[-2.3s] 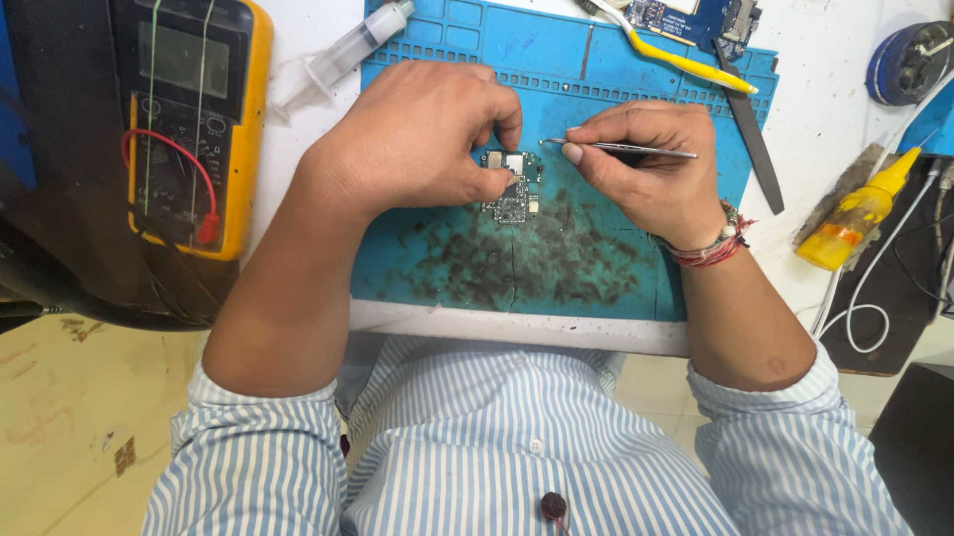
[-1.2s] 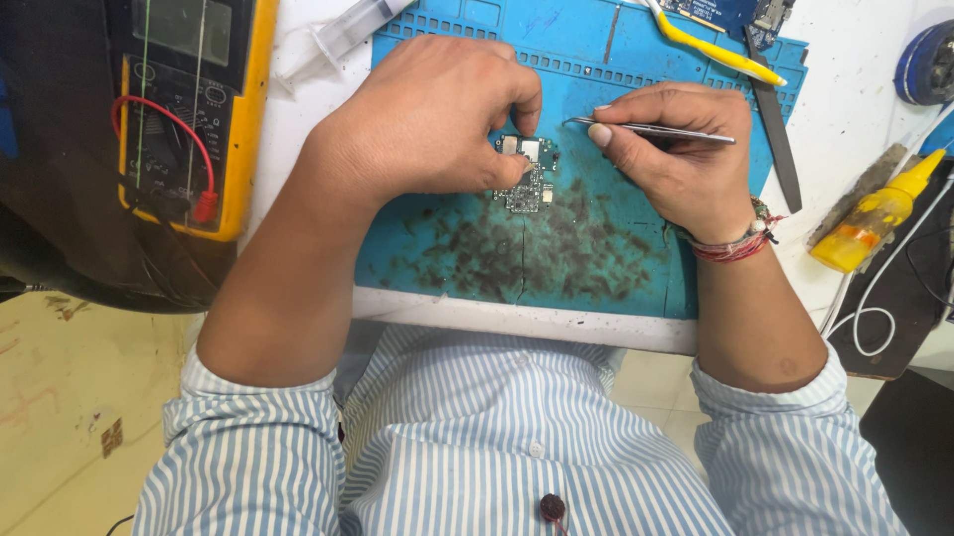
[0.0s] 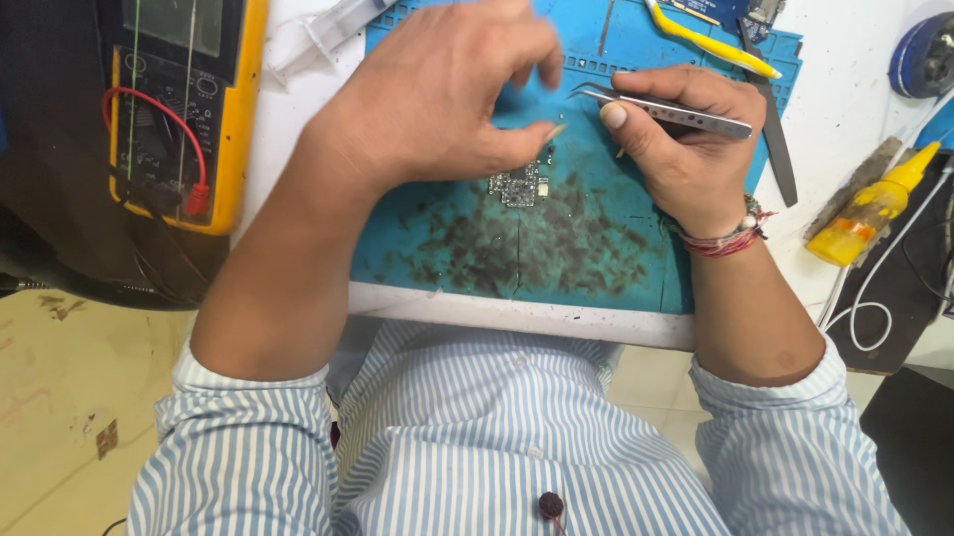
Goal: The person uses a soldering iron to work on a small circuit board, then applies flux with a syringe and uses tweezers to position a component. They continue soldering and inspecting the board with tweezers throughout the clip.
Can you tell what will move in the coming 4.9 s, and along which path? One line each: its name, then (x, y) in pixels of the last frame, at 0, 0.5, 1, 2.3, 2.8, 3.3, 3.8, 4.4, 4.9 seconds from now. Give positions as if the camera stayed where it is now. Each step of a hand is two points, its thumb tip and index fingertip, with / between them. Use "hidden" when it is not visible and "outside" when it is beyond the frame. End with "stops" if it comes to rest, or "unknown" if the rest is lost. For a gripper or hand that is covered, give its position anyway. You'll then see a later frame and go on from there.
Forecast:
metal tweezers: (663, 110) (731, 114) (735, 63) (662, 86) (664, 88) (665, 106) (624, 138) stops
clear flux syringe: (331, 30) (331, 30) outside (511, 59) (508, 60) (455, 6) (407, 22) stops
left hand: (540, 130)/(537, 83) (581, 89)/(540, 84) (390, 2)/outside (521, 78)/(512, 54) (520, 79)/(511, 58) (471, 63)/(467, 19) (516, 186)/(519, 132) stops
right hand: (609, 111)/(622, 92) (680, 89)/(692, 72) (694, 54)/(711, 29) (621, 89)/(622, 69) (622, 90)/(625, 69) (621, 113)/(619, 106) (580, 157)/(586, 150) stops

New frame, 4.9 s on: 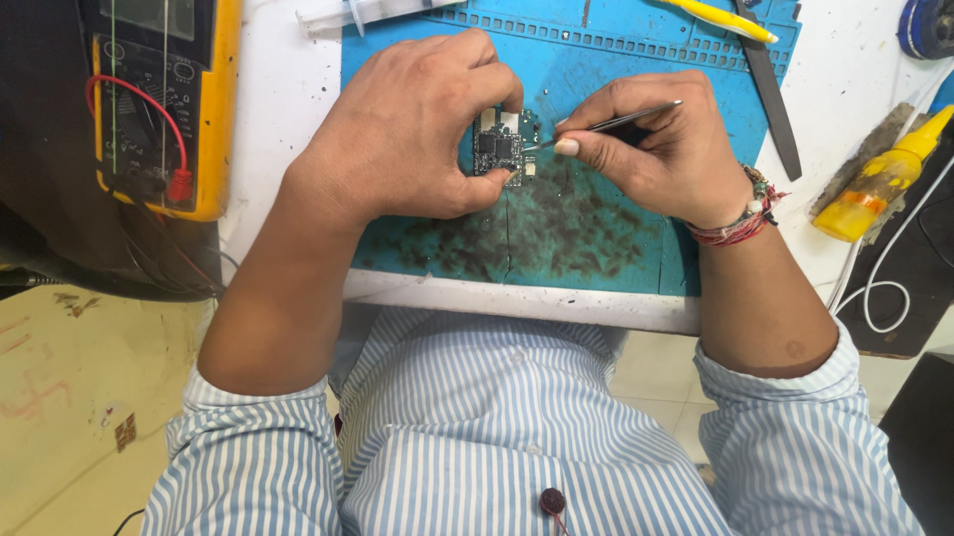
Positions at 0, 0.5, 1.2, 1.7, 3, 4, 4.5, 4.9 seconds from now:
metal tweezers: (608, 125) (607, 126) (607, 126) (622, 111) (660, 93) (670, 127) (571, 96) (635, 99)
black and yellow hot air soldering gun: hidden hidden hidden hidden outside (292, 227) (360, 129) (413, 74)
left hand: (497, 177)/(494, 116) (497, 178)/(494, 116) (498, 178)/(495, 117) (503, 178)/(502, 109) outside (17, 359)/(128, 278) (401, 29)/(365, 74) outside/(399, 32)
right hand: (562, 145)/(569, 135) (563, 143)/(570, 133) (563, 145)/(569, 135) (574, 124)/(585, 114) (623, 94)/(634, 71) (620, 139)/(626, 126) (539, 196)/(544, 114) (587, 117)/(596, 71)

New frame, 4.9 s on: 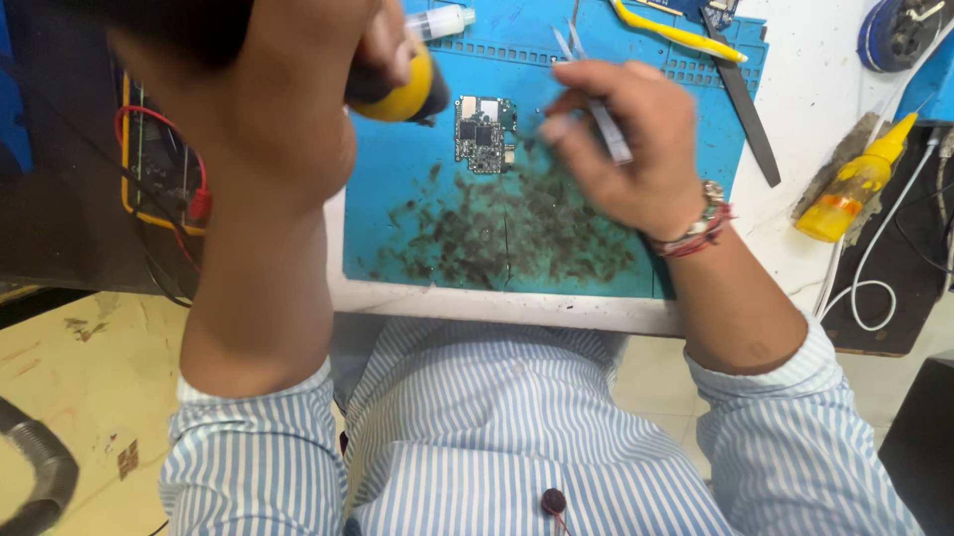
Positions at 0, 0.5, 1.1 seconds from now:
metal tweezers: (593, 101) (652, 94) (618, 100)
black and yellow hot air soldering gun: (380, 77) (392, 112) (394, 107)
right hand: (551, 119)/(556, 78) (608, 99)/(613, 78) (585, 121)/(594, 105)

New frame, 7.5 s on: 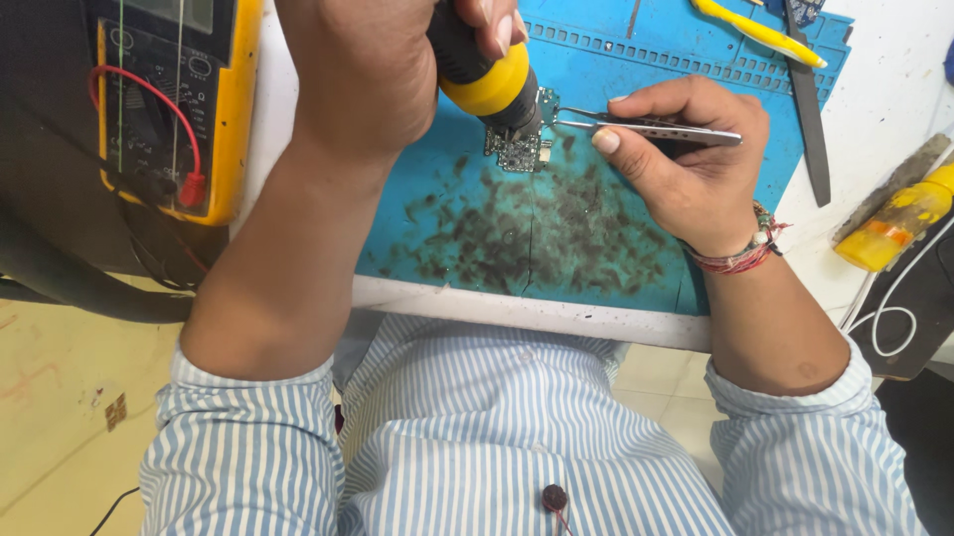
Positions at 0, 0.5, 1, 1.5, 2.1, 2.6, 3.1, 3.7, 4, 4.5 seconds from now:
black and yellow hot air soldering gun: hidden (482, 70) (483, 76) (483, 79) (483, 78) (481, 78) (482, 77) (482, 79) (486, 84) (490, 89)
right hand: (604, 135)/(623, 114) (613, 134)/(622, 127) (604, 136)/(615, 130) (601, 137)/(611, 130) (599, 140)/(611, 134) (600, 138)/(612, 132) (602, 138)/(611, 131) (606, 136)/(617, 130) (608, 138)/(617, 131) (611, 140)/(620, 122)

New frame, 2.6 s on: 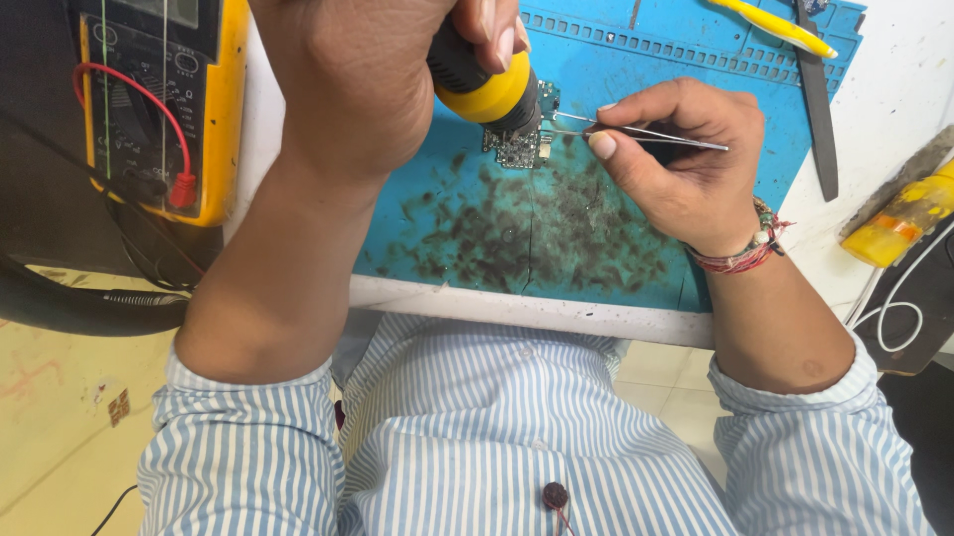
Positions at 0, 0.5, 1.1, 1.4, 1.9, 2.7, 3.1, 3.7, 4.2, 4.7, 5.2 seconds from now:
black and yellow hot air soldering gun: (477, 76) (477, 75) (478, 78) (482, 82) (486, 87) (488, 91) (496, 102) (494, 98) (484, 95) stops
left hand: outside/(476, 44) outside/(477, 43) outside/(477, 42) outside/(483, 47) outside/(488, 49) outside/(488, 52) outside/(498, 64) outside/(501, 59) outside/(495, 50) stops

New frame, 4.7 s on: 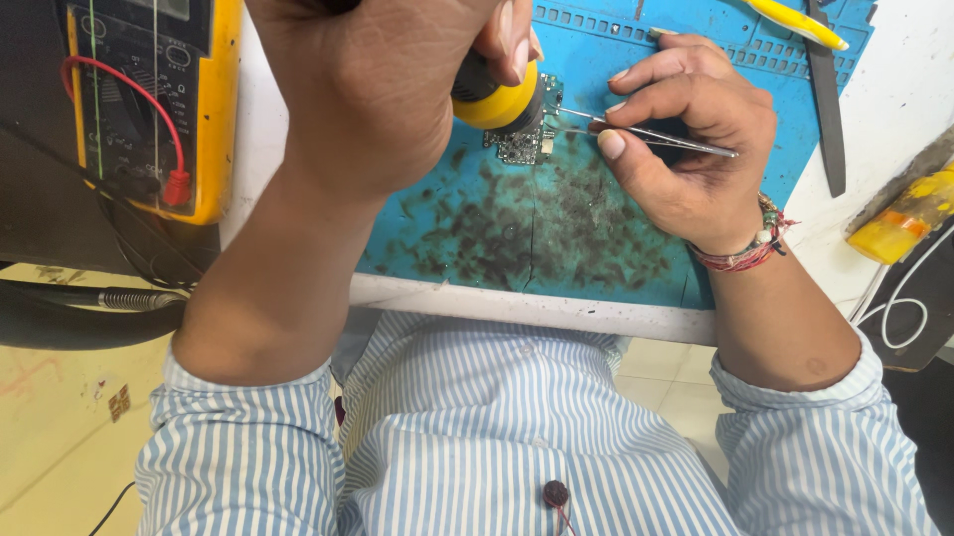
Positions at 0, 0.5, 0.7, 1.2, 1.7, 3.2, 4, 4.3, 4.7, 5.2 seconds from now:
metal tweezers: (645, 134) (647, 133) (647, 134) (646, 134) (646, 135) (670, 113) stops
left hand: outside/(493, 45) outside/(493, 43) outside/(493, 43) outside/(494, 43) outside/(490, 45) outside outside outside/(65, 220) outside outside
right hand: (610, 136)/(623, 121) (610, 134)/(622, 123) (611, 133)/(623, 120) (608, 135)/(621, 120) (608, 135)/(621, 121) (645, 109)/(649, 99) (623, 108)/(632, 102) (624, 109)/(634, 95) (627, 108)/(639, 99) (628, 111)/(641, 108)

